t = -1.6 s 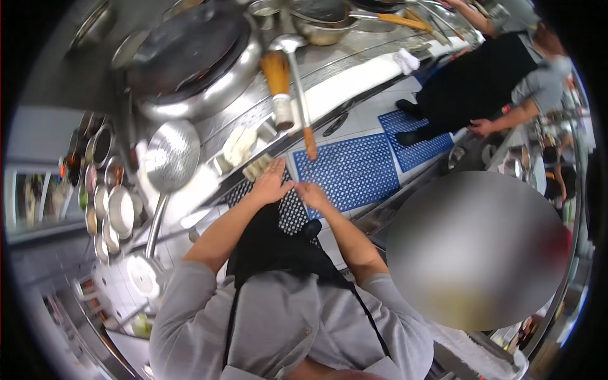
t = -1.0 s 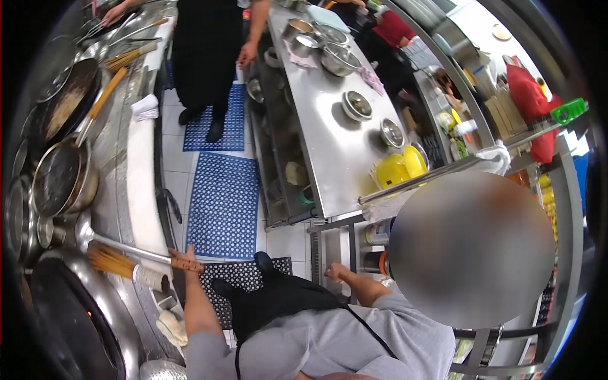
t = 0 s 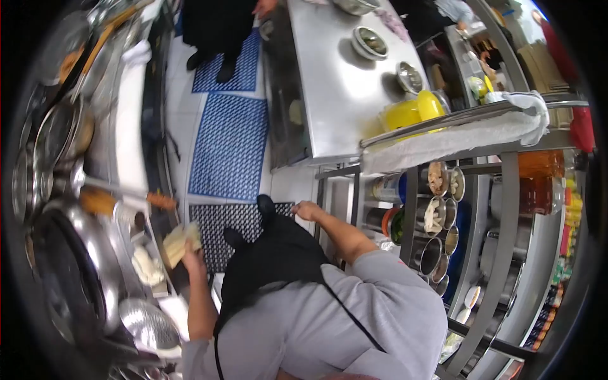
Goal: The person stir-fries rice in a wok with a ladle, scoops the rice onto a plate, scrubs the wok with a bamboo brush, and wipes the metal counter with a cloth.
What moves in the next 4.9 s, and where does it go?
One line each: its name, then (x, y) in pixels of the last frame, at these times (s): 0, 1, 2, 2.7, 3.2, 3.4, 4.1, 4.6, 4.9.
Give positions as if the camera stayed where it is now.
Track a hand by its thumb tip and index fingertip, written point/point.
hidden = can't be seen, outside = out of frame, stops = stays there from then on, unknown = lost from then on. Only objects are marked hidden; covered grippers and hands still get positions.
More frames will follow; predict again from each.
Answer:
left hand: (187, 240)/(187, 237) (238, 271)/(238, 261) (225, 259)/(222, 258) (182, 245)/(185, 245) (181, 248)/(191, 223) (207, 259)/(203, 227) (255, 268)/(247, 227) (237, 247)/(228, 226) (241, 238)/(237, 224)
right hand: (293, 209)/(296, 212) (292, 236)/(302, 237) (303, 239)/(306, 239) (204, 244)/(212, 249) (188, 268)/(171, 233) (214, 250)/(197, 206) (264, 224)/(214, 232) (244, 204)/(235, 214) (256, 135)/(254, 145)

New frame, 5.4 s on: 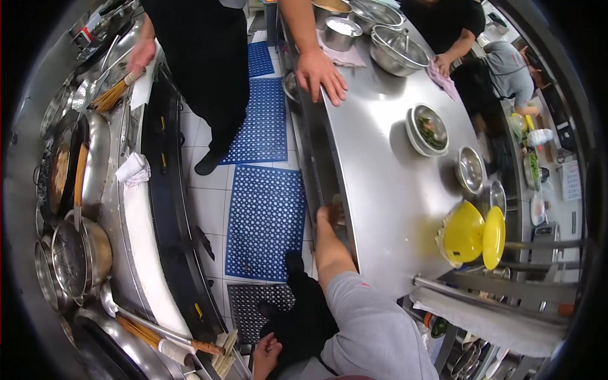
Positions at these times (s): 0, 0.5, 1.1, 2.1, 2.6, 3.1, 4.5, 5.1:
pale yellow-green wiping cloth: (323, 214) (306, 206) (412, 247) (380, 102) (416, 178) (319, 238) (342, 237) hidden
left hand: (277, 344)/(271, 336) (275, 328)/(272, 315) (279, 325)/(279, 307) (264, 319)/(260, 304) (275, 322)/(272, 306) (278, 344)/(274, 328) (276, 361)/(278, 362) outside/(360, 379)
right hand: (329, 200)/(336, 204) (306, 212)/(309, 211) (410, 255)/(422, 244) (386, 107)/(384, 103) (420, 192)/(420, 180) (338, 255)/(329, 241) (296, 317)/(300, 313) (455, 328)/(465, 319)

